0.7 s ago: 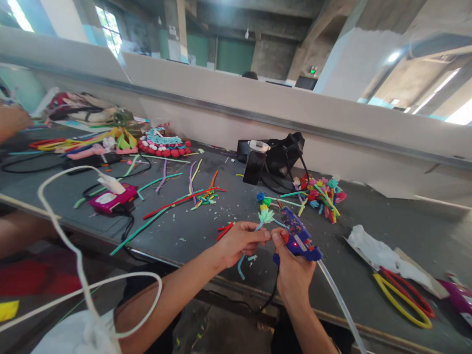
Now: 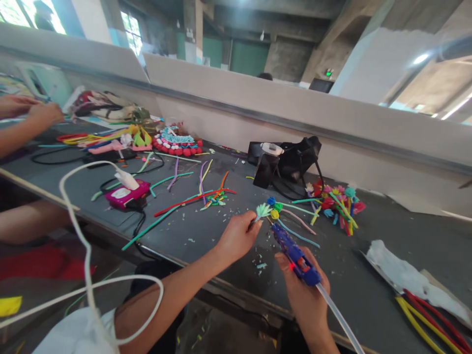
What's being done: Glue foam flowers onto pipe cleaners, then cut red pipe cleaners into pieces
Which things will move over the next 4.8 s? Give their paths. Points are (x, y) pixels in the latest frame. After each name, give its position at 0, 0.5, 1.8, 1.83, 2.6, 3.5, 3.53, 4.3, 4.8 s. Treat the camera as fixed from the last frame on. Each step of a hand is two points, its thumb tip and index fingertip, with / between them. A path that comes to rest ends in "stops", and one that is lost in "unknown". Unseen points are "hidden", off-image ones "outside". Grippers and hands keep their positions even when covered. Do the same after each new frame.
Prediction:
blue hot glue gun: (294, 253) (293, 250) (325, 254) (324, 254) (335, 261) (316, 261) (317, 261) (315, 261) (340, 264)
mint green flower on blue pipe cleaner stem: (263, 211) (265, 213) (275, 221) (275, 222) (281, 229) (288, 238) (288, 238) (287, 237) (274, 219)
left hand: (261, 223)/(252, 231) (262, 226)/(254, 234) (282, 236)/(269, 245) (283, 237)/(270, 246) (281, 240)/(280, 253) (289, 250)/(283, 266) (288, 250)/(283, 266) (288, 248)/(280, 263) (276, 228)/(276, 242)
right hand: (278, 255)/(285, 261) (277, 254)/(285, 263) (293, 245)/(300, 247) (293, 245)/(299, 246) (303, 245)/(305, 248) (295, 246)/(303, 253) (295, 246)/(302, 253) (294, 246)/(302, 253) (306, 250)/(310, 250)

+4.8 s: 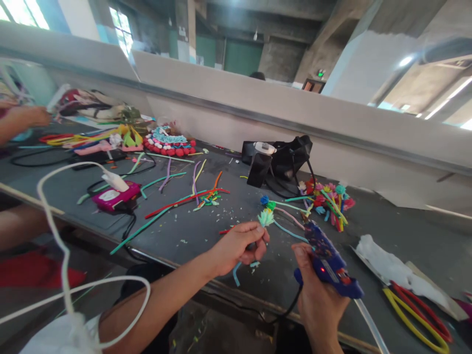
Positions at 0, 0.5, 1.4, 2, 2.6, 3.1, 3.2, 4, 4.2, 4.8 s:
blue hot glue gun: (329, 261) (319, 259) (329, 268) (327, 268) (322, 265) (308, 263) (302, 261) stops
mint green flower on blue pipe cleaner stem: (265, 218) (273, 223) (270, 224) (268, 228) (265, 215) stops
left hand: (267, 228)/(267, 241) (267, 233)/(271, 247) (261, 234)/(262, 245) (256, 238)/(255, 245) (261, 227)/(256, 241) stops
right hand: (297, 248)/(300, 248) (287, 248)/(292, 246) (299, 252)/(302, 251) (296, 254)/(299, 253) (294, 254)/(293, 251) (285, 254)/(286, 257) (283, 255)/(283, 258) (278, 257)/(284, 269) (278, 256)/(284, 268) (278, 257)/(283, 264)

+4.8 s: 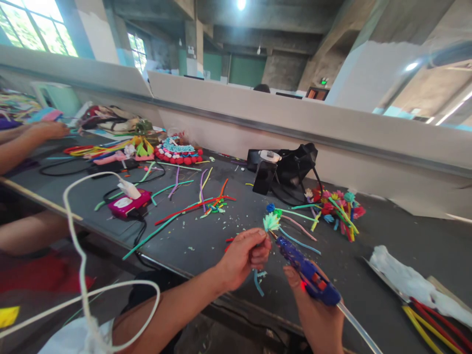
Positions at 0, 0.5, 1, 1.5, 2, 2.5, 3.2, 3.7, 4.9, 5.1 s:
blue hot glue gun: (308, 270) (308, 271) (340, 283) (340, 278) (318, 261) (316, 256) (321, 263) (333, 269) (314, 265) (315, 265)
mint green flower on blue pipe cleaner stem: (271, 223) (269, 221) (234, 193) (227, 203) (241, 201) (272, 221) (273, 226) (275, 234) (276, 234) (274, 231)
small mint green petal piece: hidden hidden hidden hidden hidden hidden hidden (290, 250) (279, 257) (277, 261)
left hand: (267, 232)/(267, 247) (264, 230)/(264, 246) (243, 211)/(236, 216) (222, 213)/(225, 213) (250, 215)/(243, 216) (286, 244)/(279, 239) (289, 254)/(280, 253) (288, 254)/(281, 259) (283, 263)/(268, 260) (279, 258)/(271, 259)
right hand: (287, 266)/(292, 274) (286, 266)/(293, 270) (318, 276)/(309, 275) (319, 269)/(313, 273) (290, 255)/(294, 256) (287, 250)/(289, 245) (288, 254)/(295, 255) (300, 251)/(306, 258) (282, 260)/(287, 259) (283, 260)/(288, 258)

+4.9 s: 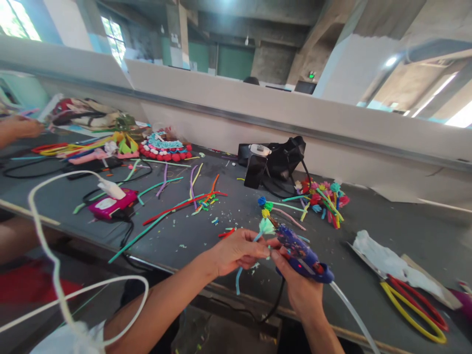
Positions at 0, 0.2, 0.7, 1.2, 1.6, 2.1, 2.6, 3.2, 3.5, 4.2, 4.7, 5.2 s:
blue hot glue gun: (302, 254) (303, 253) (319, 253) (307, 255) (307, 255) (306, 254) (315, 255) (317, 249) (314, 246) (324, 257) (326, 253) (329, 256)
mint green flower on blue pipe cleaner stem: (265, 227) (264, 224) (268, 225) (274, 234) (274, 235) (274, 237) (273, 232) (265, 233) (263, 234) (270, 243) (277, 239) (281, 240)
small mint green petal piece: (269, 249) (268, 252) (281, 241) hidden hidden hidden hidden hidden hidden hidden hidden hidden
left hand: (273, 254)/(259, 253) (269, 250)/(262, 251) (263, 236)/(268, 247) (270, 246)/(272, 259) (271, 247)/(272, 261) (272, 250)/(273, 263) (265, 243)/(268, 256) (256, 240)/(250, 251) (255, 241)/(248, 252) (270, 252)/(274, 259) (267, 243)/(267, 256) (268, 243)/(273, 254)
right hand: (273, 252)/(277, 250) (273, 252)/(278, 249) (290, 243)/(296, 244) (282, 244)/(288, 248) (282, 243)/(288, 248) (282, 243)/(289, 250) (288, 243)/(295, 242) (290, 240)/(291, 237) (291, 241)/(290, 241) (300, 251)/(301, 251) (302, 247)/(302, 247) (305, 249)/(306, 249)

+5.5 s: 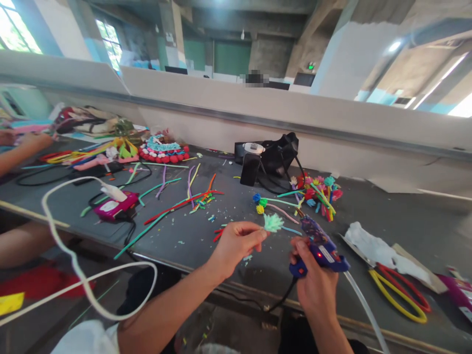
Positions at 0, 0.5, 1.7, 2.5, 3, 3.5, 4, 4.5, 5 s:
blue hot glue gun: (320, 248) (316, 246) (295, 247) (314, 240) (302, 242) (304, 246) (296, 246) (297, 244) (307, 246)
mint green flower on blue pipe cleaner stem: (273, 224) (262, 215) (265, 229) (259, 224) (259, 225) (260, 229) (264, 232) (264, 232) (262, 229)
left hand: (269, 232)/(269, 240) (260, 224)/(257, 231) (260, 235)/(259, 243) (253, 230)/(254, 237) (253, 231)/(255, 239) (256, 232)/(255, 241) (260, 236)/(257, 247) (260, 237)/(259, 248) (256, 234)/(255, 242)
right hand: (297, 241)/(299, 242) (294, 239)/(295, 242) (272, 237)/(279, 237) (292, 231)/(293, 234) (276, 235)/(281, 238) (277, 237)/(283, 235) (272, 237)/(278, 236) (273, 237)/(279, 238) (280, 237)/(287, 237)

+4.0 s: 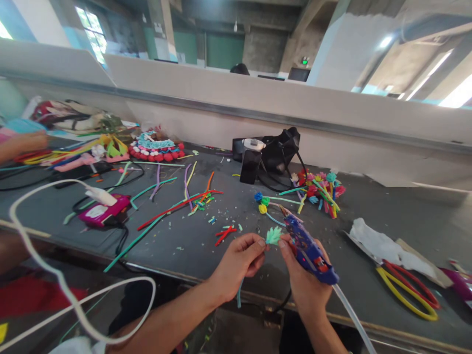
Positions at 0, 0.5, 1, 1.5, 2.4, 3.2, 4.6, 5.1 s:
blue hot glue gun: (309, 250) (309, 247) (321, 250) (308, 255) (307, 248) (321, 250) (330, 251) (307, 252)
mint green flower on blue pipe cleaner stem: (274, 236) (273, 236) (271, 232) (272, 234) (272, 235) (264, 227) (266, 230) (271, 233)
left hand: (270, 240)/(266, 252) (270, 242)/(268, 253) (265, 239)/(264, 246) (268, 243)/(264, 250) (271, 246)/(264, 250) (260, 237)/(260, 243) (261, 238)/(259, 245) (268, 242)/(264, 246)
right hand: (282, 240)/(288, 239) (282, 240)/(287, 240) (291, 240)/(297, 239) (280, 244)/(287, 242) (280, 242)/(285, 239) (294, 240)/(296, 240) (302, 238)/(308, 238) (277, 245)/(286, 241)

